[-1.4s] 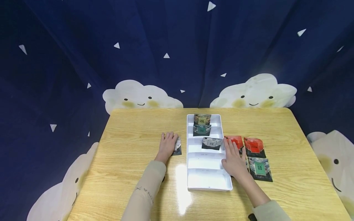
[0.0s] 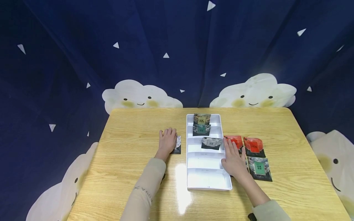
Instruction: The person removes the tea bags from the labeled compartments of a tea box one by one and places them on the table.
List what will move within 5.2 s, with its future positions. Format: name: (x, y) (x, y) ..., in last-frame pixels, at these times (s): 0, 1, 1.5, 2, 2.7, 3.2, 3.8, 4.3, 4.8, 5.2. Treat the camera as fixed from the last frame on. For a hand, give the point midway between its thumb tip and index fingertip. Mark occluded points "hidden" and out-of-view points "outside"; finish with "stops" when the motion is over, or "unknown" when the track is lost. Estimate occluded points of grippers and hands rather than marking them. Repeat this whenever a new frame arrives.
white and black tea bag: (211, 144) (211, 144) (212, 143) (212, 144) (210, 139) (201, 133) (174, 134) (157, 138) (154, 144) (154, 145)
left hand: (178, 133) (212, 135) (215, 140) (214, 141) (211, 134) (199, 127) (174, 128) (157, 133) (155, 138) (156, 138)

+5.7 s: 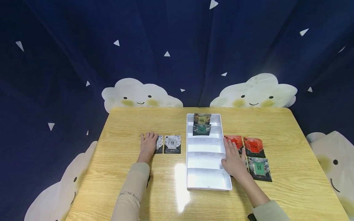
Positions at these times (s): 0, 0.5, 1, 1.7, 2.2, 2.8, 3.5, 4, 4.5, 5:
dark green tea bag: (201, 130) (201, 130) (201, 130) (201, 130) (201, 130) (202, 131) (203, 131) (202, 125) (191, 130) (176, 138)
left hand: (157, 137) (157, 135) (161, 131) (188, 123) (203, 125) (205, 128) (205, 129) (202, 124) (192, 126) (176, 133)

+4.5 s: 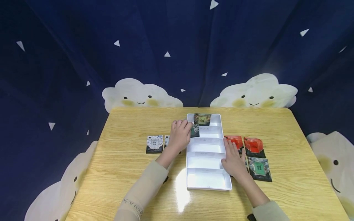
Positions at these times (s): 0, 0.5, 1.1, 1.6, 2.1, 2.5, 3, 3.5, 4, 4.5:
dark green tea bag: (191, 130) (176, 138) (173, 159) (172, 165) stops
left hand: (192, 127) (176, 133) (175, 152) (176, 157) (176, 157) (176, 156) (175, 153) (182, 132) (195, 121) (203, 117)

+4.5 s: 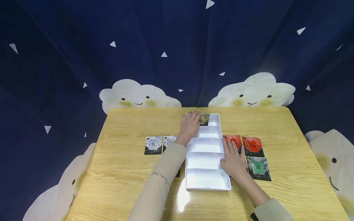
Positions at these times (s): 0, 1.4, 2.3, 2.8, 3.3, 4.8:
olive yellow tea bag: (201, 120) (201, 123) (197, 119) (189, 125) (170, 135) (149, 166)
left hand: (201, 117) (203, 122) (196, 116) (187, 121) (169, 130) (152, 158)

